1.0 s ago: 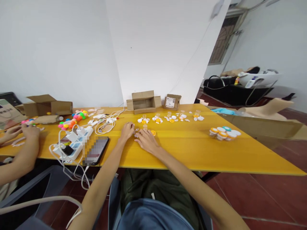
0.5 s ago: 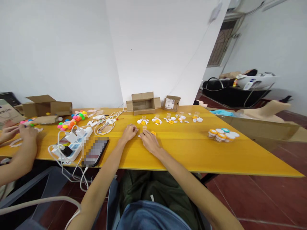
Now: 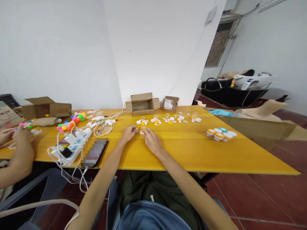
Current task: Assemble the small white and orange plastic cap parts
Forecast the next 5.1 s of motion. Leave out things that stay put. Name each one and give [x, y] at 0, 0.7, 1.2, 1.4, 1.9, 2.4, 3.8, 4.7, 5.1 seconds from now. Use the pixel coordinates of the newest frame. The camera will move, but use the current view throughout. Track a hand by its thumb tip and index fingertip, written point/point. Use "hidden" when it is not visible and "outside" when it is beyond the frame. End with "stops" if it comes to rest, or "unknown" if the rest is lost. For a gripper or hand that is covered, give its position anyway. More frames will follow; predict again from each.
small white plastic disc: [142, 132] [148, 127] [147, 127] [147, 128] [144, 128] [142, 129] [142, 129] [140, 128] [143, 130]
left hand: [137, 129]/[137, 131] [136, 132]/[136, 131] [138, 132]/[137, 132] [137, 130]/[137, 129] [143, 127]/[142, 129] [144, 125]/[144, 132] [143, 126]/[143, 130] [142, 125]/[142, 128] [145, 128]/[146, 130]
right hand: [144, 134]/[140, 133] [149, 128]/[146, 127] [147, 129]/[145, 128] [147, 128]/[145, 128] [144, 130]/[141, 131] [144, 132]/[140, 132] stops

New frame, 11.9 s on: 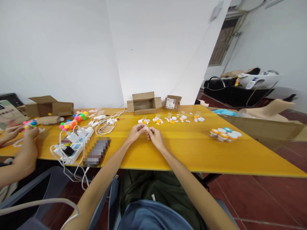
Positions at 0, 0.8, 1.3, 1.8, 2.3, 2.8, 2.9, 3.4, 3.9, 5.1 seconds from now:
small white plastic disc: [146, 128] [132, 122] [138, 125] [145, 130] [145, 132] [147, 132] stops
left hand: [147, 129]/[147, 128] [133, 119]/[133, 123] [139, 121]/[141, 125] [148, 128]/[146, 133] [148, 128]/[146, 133] [147, 128]/[148, 132] [148, 128]/[147, 132] [148, 129]/[147, 133] [148, 130]/[148, 133] [148, 131]/[149, 133]
right hand: [145, 129]/[145, 133] [137, 137]/[132, 137] [140, 138]/[139, 139] [146, 131]/[146, 134] [145, 132]/[146, 133] [147, 131]/[148, 132] [148, 131]/[148, 132] [147, 132]/[146, 132] stops

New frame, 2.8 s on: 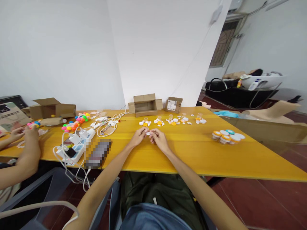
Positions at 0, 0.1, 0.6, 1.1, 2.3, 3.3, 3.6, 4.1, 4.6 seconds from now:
right hand: [149, 132]/[149, 133] [149, 133]/[150, 133] [148, 134]/[148, 134] [148, 135]/[148, 135] [146, 135]/[149, 135] [146, 135]/[148, 136] [148, 136]/[148, 136] [148, 138]/[147, 137] [146, 139]/[144, 139]

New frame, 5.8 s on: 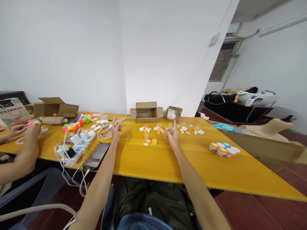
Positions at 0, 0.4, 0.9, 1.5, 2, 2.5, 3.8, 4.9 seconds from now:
left hand: [120, 124]/[116, 116] [126, 124]/[122, 116] [131, 127]/[127, 118] [132, 129]/[127, 119] [132, 129]/[128, 119] [132, 129]/[127, 118] [134, 133]/[134, 135] [142, 131]/[122, 121]
right hand: [165, 130]/[170, 120] [165, 130]/[170, 119] [163, 131]/[167, 120] [163, 131]/[167, 120] [163, 131]/[168, 120] [163, 131]/[168, 120] [164, 129]/[165, 128] [151, 130]/[171, 124]

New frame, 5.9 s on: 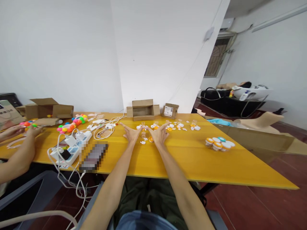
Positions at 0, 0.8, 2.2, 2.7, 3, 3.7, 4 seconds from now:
small white plastic disc: [143, 142] [143, 142] [145, 142] [147, 140] [147, 140] [148, 138] [153, 135]
left hand: [141, 127]/[121, 122] [142, 126]/[122, 122] [147, 143]/[143, 144] [150, 141]/[147, 141] [150, 141]/[148, 141] [151, 140]/[149, 141] [149, 140]/[150, 133]
right hand: [147, 124]/[168, 121] [148, 124]/[168, 122] [148, 140]/[147, 142] [149, 139]/[147, 142] [149, 139]/[148, 142] [148, 138]/[148, 141] [154, 133]/[152, 135]

